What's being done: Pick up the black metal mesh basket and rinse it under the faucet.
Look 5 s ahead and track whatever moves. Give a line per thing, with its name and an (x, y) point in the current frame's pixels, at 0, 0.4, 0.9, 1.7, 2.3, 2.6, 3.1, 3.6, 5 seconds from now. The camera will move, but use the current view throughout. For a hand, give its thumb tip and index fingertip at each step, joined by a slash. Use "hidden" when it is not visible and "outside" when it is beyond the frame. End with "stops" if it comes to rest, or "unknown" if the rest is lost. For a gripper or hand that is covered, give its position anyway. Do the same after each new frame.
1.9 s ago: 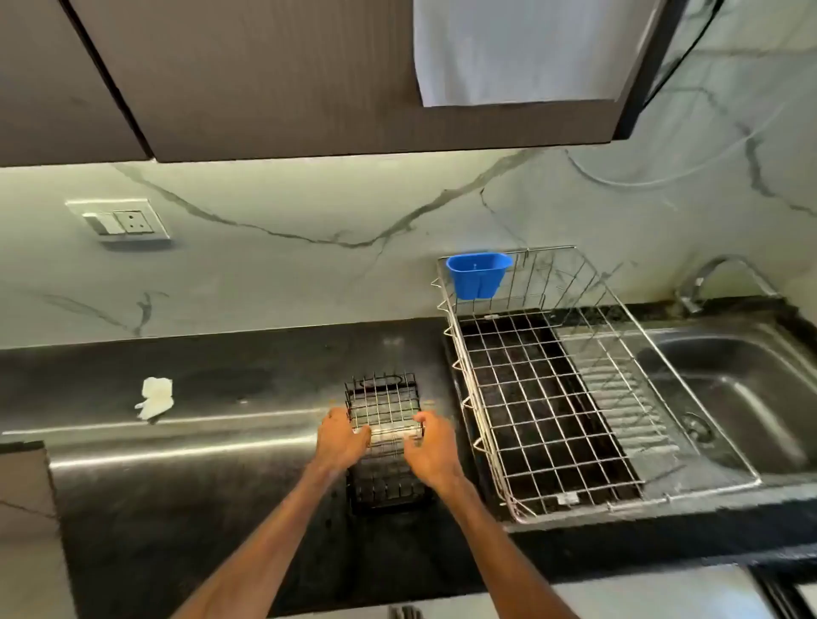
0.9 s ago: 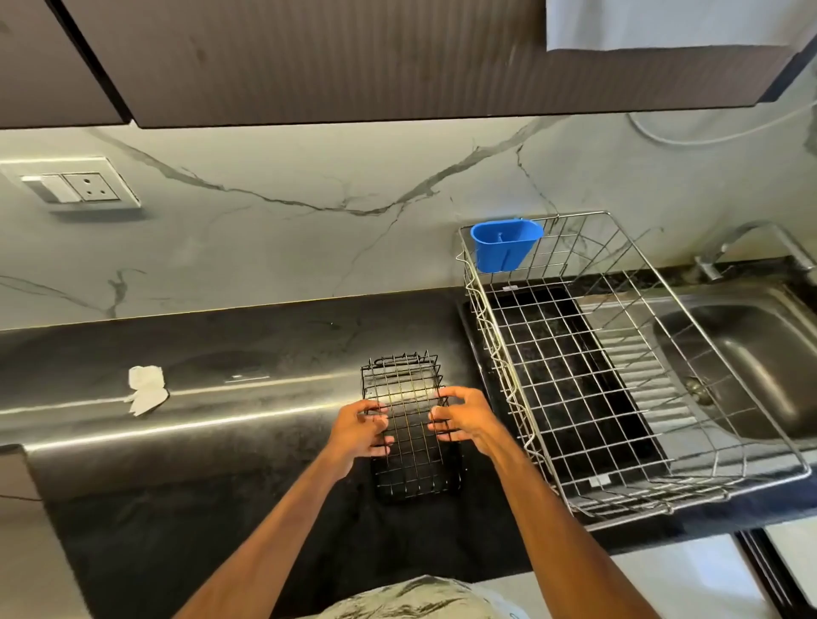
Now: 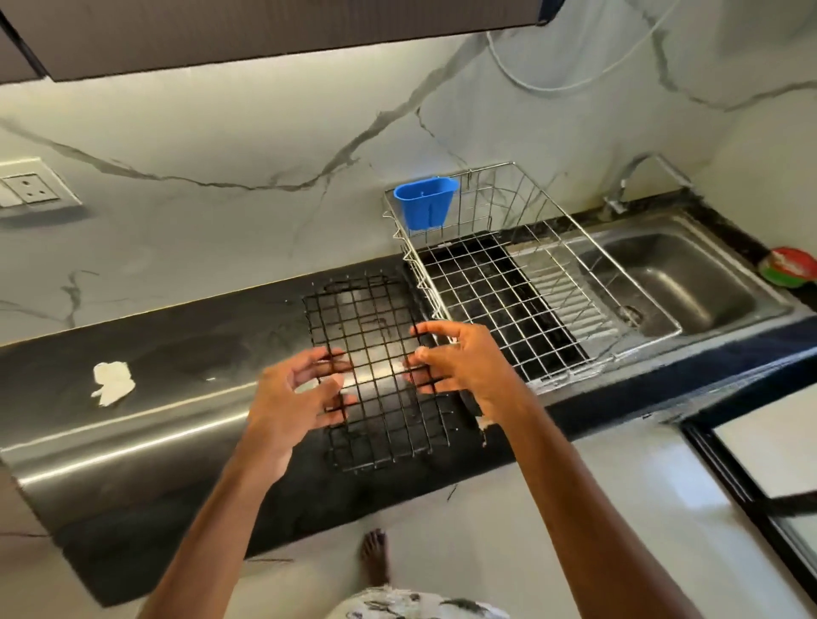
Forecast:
black wire mesh basket: (377, 371) (622, 382) outside outside (796, 222) (741, 235) (707, 243) (699, 246) (700, 235)
chrome faucet handle: (613, 204) (613, 204) (613, 204) (613, 204) hidden hidden hidden hidden (639, 189)
left hand: (344, 379)/(342, 353) (576, 424)/(577, 361) outside outside/(798, 241) (749, 211)/(728, 240) (690, 238)/(669, 248) (675, 254)/(671, 267) (676, 253)/(693, 253) (625, 223)/(630, 189)
right hand: (421, 355)/(414, 332) (706, 388)/(687, 338) outside outside outside/(810, 189) (778, 218)/(764, 202) (742, 235)/(732, 231) (733, 214)/(731, 211) (702, 222)/(706, 228)

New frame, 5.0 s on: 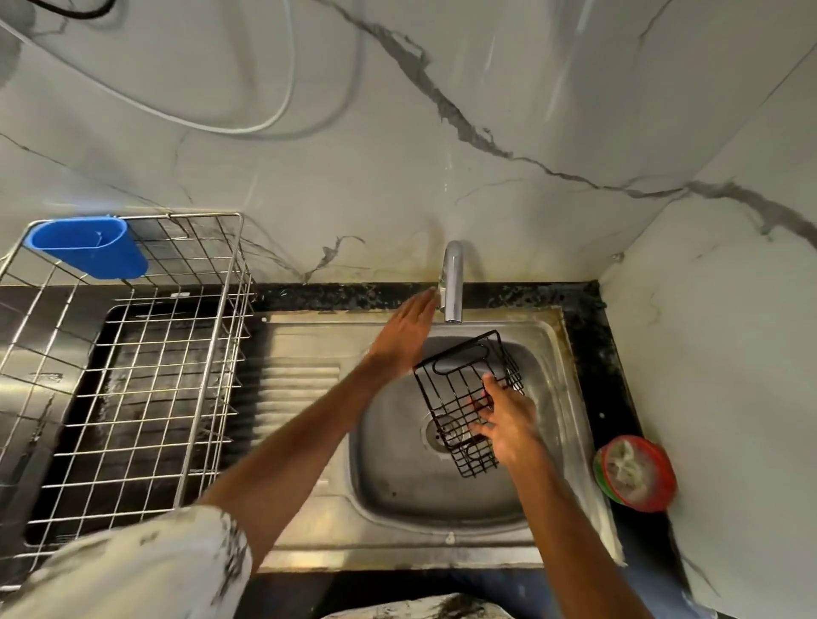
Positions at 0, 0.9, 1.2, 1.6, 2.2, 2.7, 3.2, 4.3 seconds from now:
black wire mesh basket: (468, 402) (458, 393) (455, 385) (443, 388) (427, 393) (433, 389) (430, 370) (428, 376)
left hand: (411, 334)/(430, 288) (438, 344)/(445, 364) (432, 361)/(448, 372) (437, 343)/(452, 357) (442, 355)/(454, 369) (439, 372)/(449, 374) (419, 356)/(431, 354) (413, 362)/(425, 358)
right hand: (482, 381)/(485, 393) (479, 373)/(479, 381) (488, 375)/(488, 378) (435, 344)/(436, 328) (437, 331)/(438, 331) (433, 324)/(439, 317) (410, 400)/(430, 355) (428, 335)/(445, 326)

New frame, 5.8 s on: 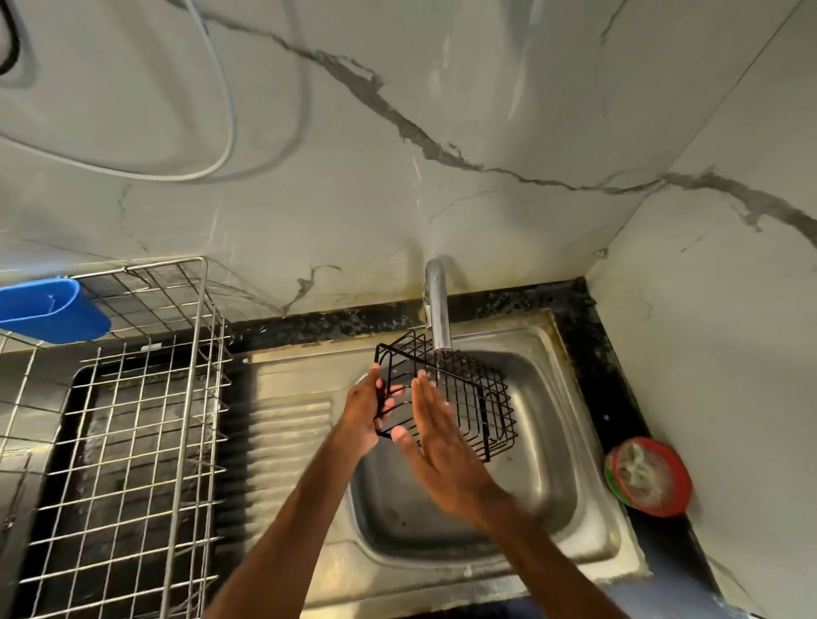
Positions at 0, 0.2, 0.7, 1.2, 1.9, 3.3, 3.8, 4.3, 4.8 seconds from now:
black wire mesh basket: (447, 397) (457, 412) (453, 399) (461, 392) (425, 380) (406, 381) (394, 388) (387, 387) (377, 391)
left hand: (376, 367)/(386, 387) (392, 358)/(404, 375) (385, 362)/(393, 377) (394, 347)/(406, 359) (356, 354)/(368, 369) (335, 364)/(342, 381) (329, 379)/(334, 394) (319, 379)/(326, 393) (303, 391)/(310, 408)
right hand: (399, 429)/(418, 378) (418, 375)/(426, 343) (405, 424)/(425, 373) (385, 390)/(414, 344) (406, 393)/(421, 358) (408, 391)/(421, 356) (421, 356)/(418, 357) (449, 388)/(456, 363) (432, 354)/(432, 354)

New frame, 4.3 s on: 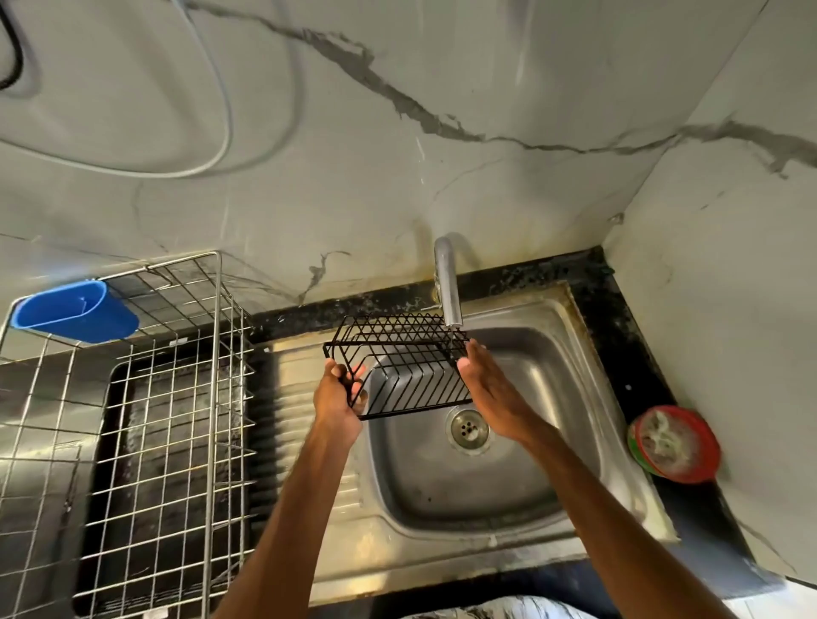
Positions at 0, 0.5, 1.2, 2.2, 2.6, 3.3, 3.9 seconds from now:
black wire mesh basket: (402, 366) (393, 371) (420, 375) (434, 387) (435, 404) (440, 393) (451, 383)
left hand: (336, 362)/(342, 375) (321, 375)/(328, 390) (345, 356)/(357, 376) (428, 385)/(409, 406) (431, 400)/(408, 422) (425, 388)/(408, 409) (421, 365)/(416, 419)
right hand: (462, 364)/(470, 340) (445, 332)/(446, 333) (465, 373)/(474, 362) (445, 365)/(456, 338) (430, 359)/(437, 321) (425, 334)/(438, 304) (446, 366)/(454, 315)

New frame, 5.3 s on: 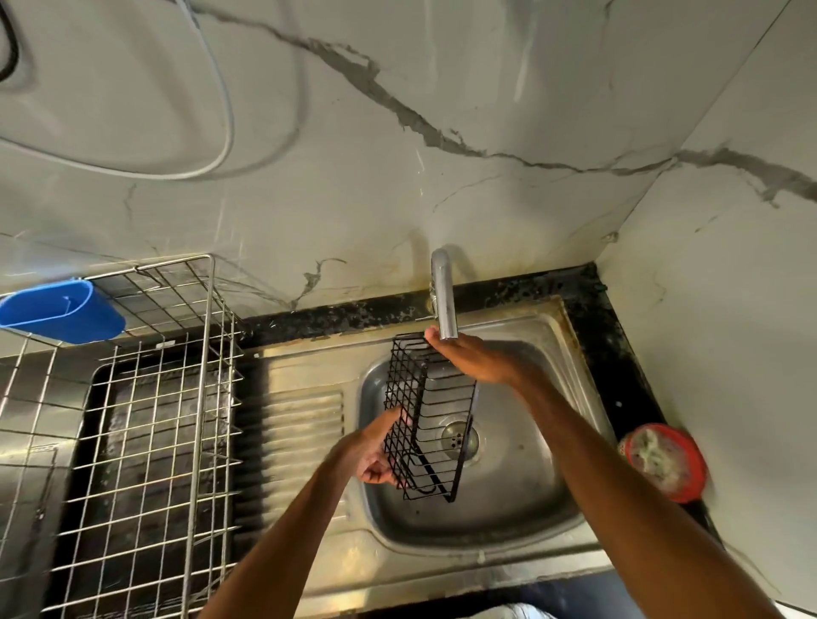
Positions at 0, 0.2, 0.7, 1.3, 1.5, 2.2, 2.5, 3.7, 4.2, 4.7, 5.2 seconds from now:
black wire mesh basket: (431, 415) (426, 409) (431, 415) (435, 412) (450, 411) (453, 406) (446, 407) (433, 387) (437, 394) (431, 390) (424, 395)
left hand: (400, 403)/(386, 452) (396, 398)/(393, 455) (401, 405)/(391, 451) (406, 409)/(417, 474) (384, 415)/(391, 426) (444, 355)/(449, 377) (420, 345)/(423, 367) (404, 333)/(408, 355) (415, 332)/(421, 358) (397, 336)/(403, 361) (390, 343)/(388, 368)
right hand: (424, 334)/(436, 342) (418, 329)/(432, 342) (458, 352)/(460, 348) (454, 355)/(443, 363) (445, 359)/(436, 366) (444, 358)/(445, 368) (460, 362)/(457, 349) (420, 381)/(418, 343) (440, 365)/(429, 336) (434, 369)/(421, 339) (449, 360)/(434, 343)

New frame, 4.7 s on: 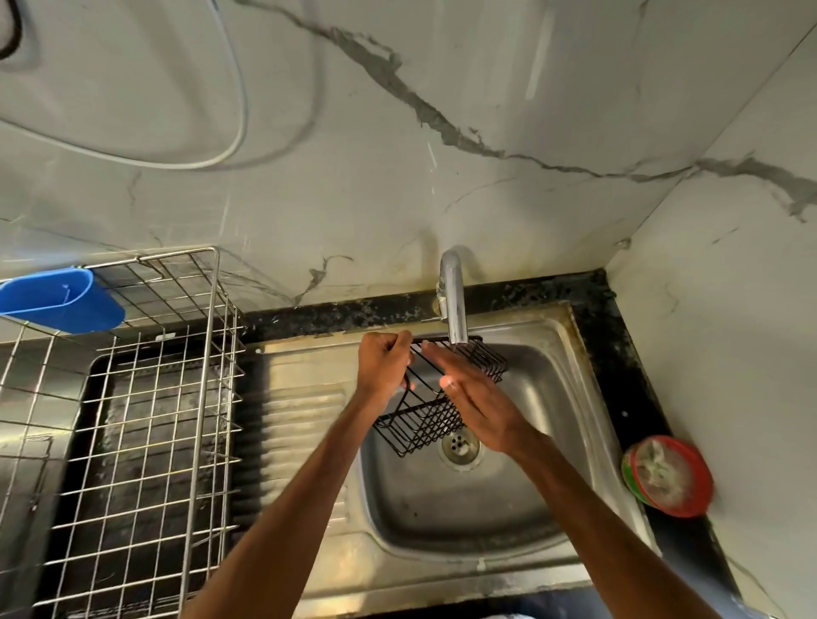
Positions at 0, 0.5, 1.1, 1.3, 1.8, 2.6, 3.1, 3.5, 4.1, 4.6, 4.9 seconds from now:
black wire mesh basket: (438, 394) (431, 400) (427, 411) (423, 410) (426, 405) (425, 427) (426, 427) (427, 418) (418, 419) (411, 420) (417, 424)
left hand: (404, 338)/(410, 364) (397, 345)/(395, 371) (407, 359)/(403, 385) (418, 366)/(418, 382) (417, 359)/(428, 372) (418, 373)/(426, 391) (415, 385)/(422, 400) (429, 375)/(432, 390) (431, 355)/(441, 377) (412, 351)/(416, 384) (414, 361)/(425, 381)
right hand: (442, 374)/(430, 343) (457, 365)/(442, 346) (459, 381)/(460, 361) (449, 379)/(451, 354) (430, 400)/(418, 365) (431, 364)/(439, 349) (446, 371)/(460, 355) (443, 379)/(464, 352) (422, 397)/(447, 352) (407, 382)/(434, 355) (445, 342)/(451, 356)

